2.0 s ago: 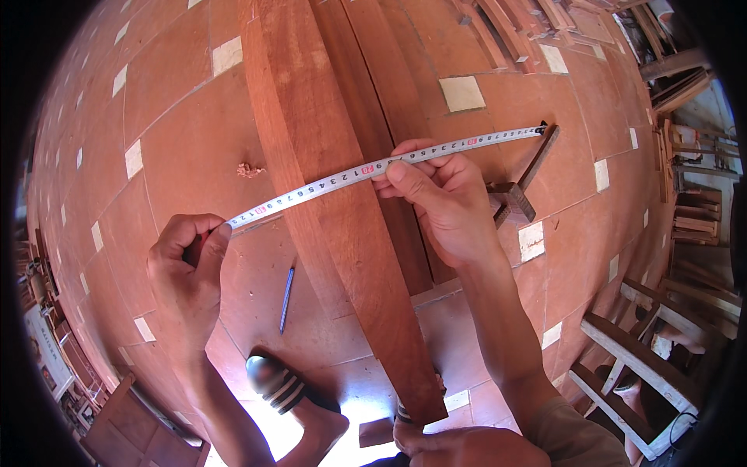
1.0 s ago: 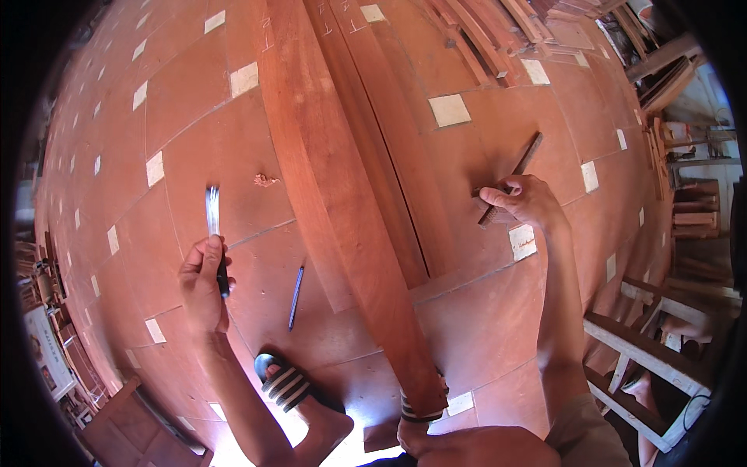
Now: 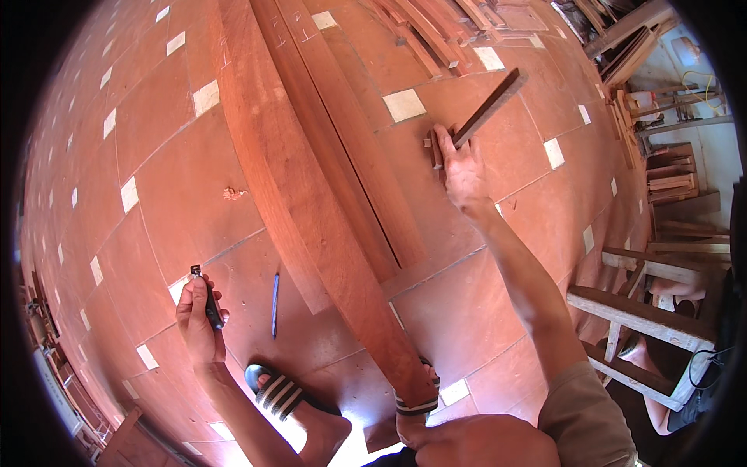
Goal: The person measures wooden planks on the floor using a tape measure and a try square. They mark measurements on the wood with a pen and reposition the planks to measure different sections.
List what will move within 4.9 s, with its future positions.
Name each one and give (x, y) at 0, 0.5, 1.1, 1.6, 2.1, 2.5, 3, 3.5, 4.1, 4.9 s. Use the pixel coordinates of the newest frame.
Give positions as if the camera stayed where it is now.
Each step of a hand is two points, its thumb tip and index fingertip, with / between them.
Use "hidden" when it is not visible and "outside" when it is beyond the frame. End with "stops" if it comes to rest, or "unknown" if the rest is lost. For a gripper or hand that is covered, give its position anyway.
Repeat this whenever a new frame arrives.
red and black tape measure: (211, 304) (213, 306) (278, 224) (283, 225) (287, 224) (283, 226) (287, 229) (286, 224) (253, 270) (150, 218)
wooden marking gauge: (453, 142) (448, 134) (325, 119) (315, 134) (314, 113) (309, 114) (315, 125) (309, 98) (468, 198) (429, 159)
long reddish wooden plank: (294, 193) (294, 193) (294, 193) (305, 188) (307, 188) (306, 183) (310, 188) (313, 189) (296, 178) (296, 178)
left hand: (196, 279)/(206, 281) (196, 282)/(207, 283) (310, 209)/(274, 182) (317, 211)/(282, 187) (323, 213)/(287, 185) (322, 213)/(291, 186) (319, 219)/(294, 190) (325, 213)/(296, 186) (268, 270)/(258, 253) (169, 212)/(170, 211)
right hand: (448, 154)/(441, 125) (434, 153)/(437, 118) (337, 73)/(316, 89) (337, 117)/(320, 97) (292, 129)/(317, 87) (292, 137)/(316, 94) (291, 137)/(316, 95) (286, 114)/(311, 78) (458, 206)/(468, 204) (414, 85)/(406, 83)

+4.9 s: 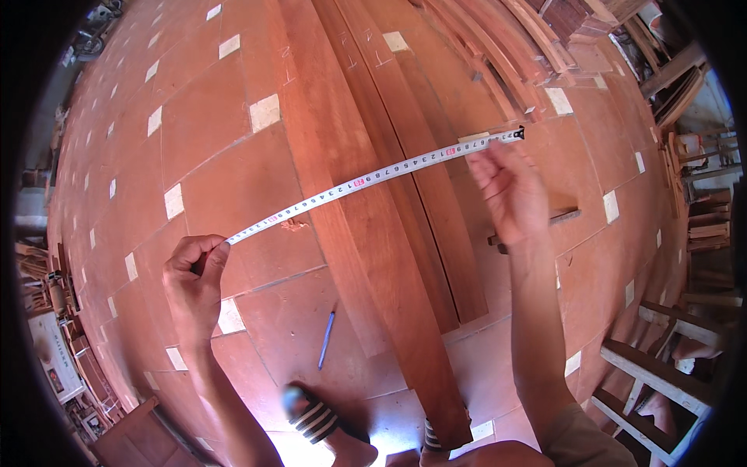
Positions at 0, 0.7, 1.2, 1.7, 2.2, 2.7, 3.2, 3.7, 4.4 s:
red and black tape measure: (204, 260) (227, 256) (230, 255) (230, 254) (229, 252) (222, 300) hidden hidden (238, 313)
wooden marking gauge: (546, 222) (546, 222) (546, 222) (546, 222) (546, 222) (546, 222) (506, 233) (496, 232) hidden
blue pen: (327, 339) (327, 339) (327, 339) (327, 339) (327, 339) (327, 339) (327, 339) (238, 294) (264, 291)
left hand: (223, 246)/(224, 244) (240, 246)/(241, 249) (239, 243)/(240, 248) (240, 241)/(241, 246) (240, 240)/(241, 244) (218, 263)/(224, 265) (313, 322)/(305, 319) (254, 285)/(249, 288) (249, 167)/(225, 153)
right hand: (499, 143)/(492, 138) (409, 181)/(406, 170) (412, 179)/(403, 173) (408, 182)/(403, 169) (409, 181)/(405, 169) (494, 175)/(493, 176) (495, 204)/(496, 224) (482, 208)/(489, 217) (499, 180)/(500, 190)

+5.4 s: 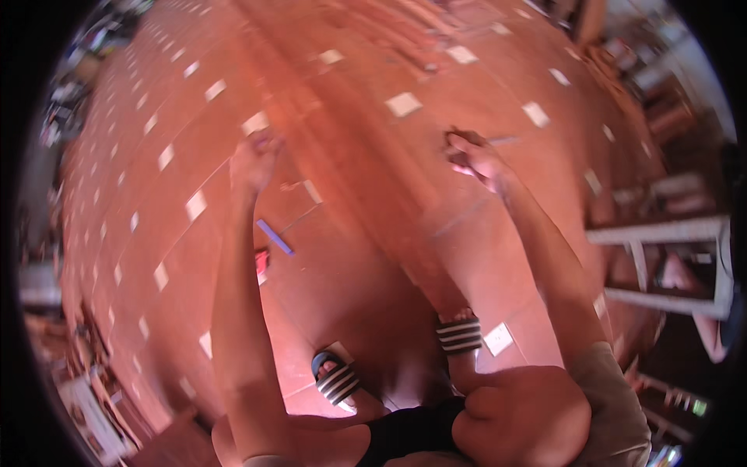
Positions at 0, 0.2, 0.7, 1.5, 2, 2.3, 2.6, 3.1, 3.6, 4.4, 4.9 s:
wooden marking gauge: (461, 146) (481, 136) (459, 122) (467, 187) (420, 226) (411, 207) (418, 215) (404, 197) (419, 223) (434, 175) (367, 132)
long reddish wooden plank: (306, 158) (318, 130) (321, 129) (323, 118) (327, 138) (334, 146) (334, 147) (334, 147) (333, 145) (313, 130) (326, 128)
left hand: (282, 136)/(267, 134) (351, 147)/(306, 145) (358, 151)/(321, 148) (349, 142)/(316, 138) (364, 151)/(313, 144) (367, 151)/(315, 148) (367, 152)/(316, 148) (368, 150)/(317, 145) (362, 153)/(315, 146) (388, 174)/(329, 160) (403, 209)/(360, 202)
right hand: (452, 129)/(449, 140) (471, 114)/(458, 126) (476, 109)/(449, 103) (456, 198)/(447, 175) (403, 244)/(411, 206) (393, 227)/(402, 190) (398, 233)/(408, 196) (388, 221)/(399, 184) (396, 234)/(405, 196) (423, 195)/(437, 150) (356, 152)/(364, 122)

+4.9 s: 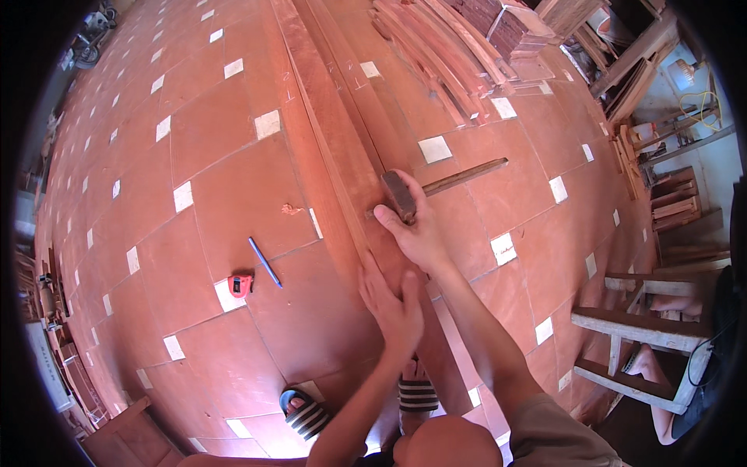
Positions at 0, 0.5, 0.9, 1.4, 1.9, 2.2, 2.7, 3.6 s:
wooden marking gauge: (400, 196) (401, 198) (398, 184) (397, 167) (385, 192) (421, 281) (485, 352) (385, 164)
long reddish wooden plank: (350, 169) (357, 170) (355, 172) (354, 153) (335, 151) (331, 132) (338, 136) (339, 145)
left hand: (413, 279)/(368, 259) (401, 257)/(359, 237) (404, 256)/(361, 236) (377, 253)/(366, 228) (330, 242)/(344, 229) (319, 197)/(321, 194) (352, 108)/(300, 99) (353, 113)/(303, 100)
right hand: (379, 209)/(394, 173) (376, 206)/(393, 171) (372, 196)/(391, 163) (357, 198)/(392, 152) (371, 218)/(407, 175) (402, 296)/(442, 262) (447, 361)/(485, 325) (365, 182)/(385, 152)

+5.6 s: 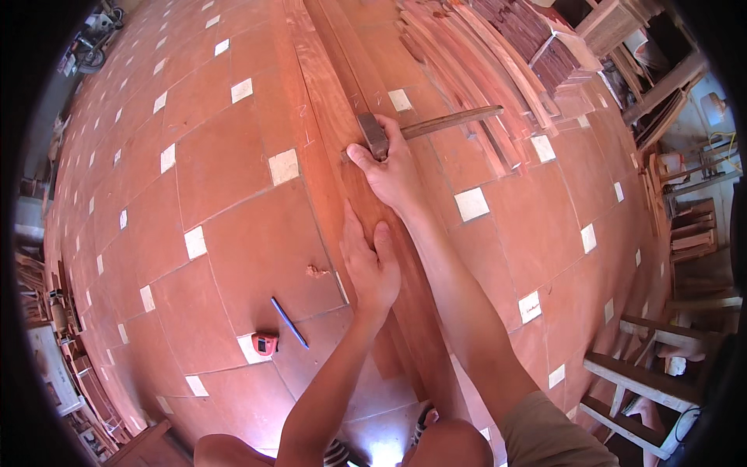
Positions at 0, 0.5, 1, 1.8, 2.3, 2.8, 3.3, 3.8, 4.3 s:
wooden marking gauge: (376, 137) (375, 133) (380, 84) (339, 49) (330, 41) (313, 2) (313, 2) outside (511, 274)
long reddish wooden plank: (350, 163) (351, 166) (340, 148) (328, 109) (326, 107) (326, 91) (330, 93) (335, 91) (325, 113)
left hand: (381, 226)/(346, 204) (381, 219)/(347, 196) (319, 109)/(303, 114) (330, 111)/(317, 119) (329, 114)/(313, 122) (332, 118)/(316, 120) (340, 123)/(323, 125) (342, 115)/(325, 115) (327, 114)/(315, 123)
right hand: (354, 158)/(376, 128) (352, 144)/(370, 117) (352, 98)/(374, 78) (323, 76)/(342, 60) (314, 70)/(333, 54) (301, 24)/(315, 14) (303, 24)/(317, 13) (307, 9)/(321, 1) (490, 292)/(498, 269)

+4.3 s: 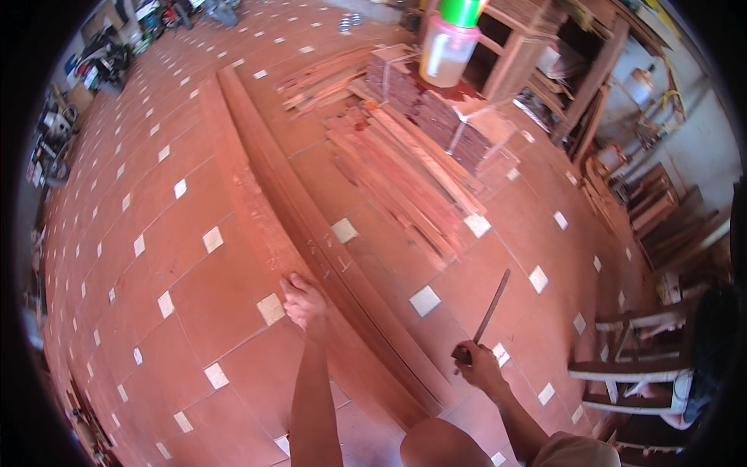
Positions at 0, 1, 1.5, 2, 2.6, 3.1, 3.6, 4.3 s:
wooden marking gauge: (469, 348) (500, 386) (500, 386) (500, 386) (500, 386) hidden hidden hidden
long reddish wooden plank: (292, 269) (354, 369) (360, 385) (350, 436) (245, 413) outside outside (278, 452)
left hand: (295, 273)/(286, 277) (395, 387)/(395, 349) (409, 438)/(422, 413) (325, 446)/(327, 416) outside unknown
right hand: (456, 365)/(459, 346) outside outside outside (493, 415)/(500, 400) unknown

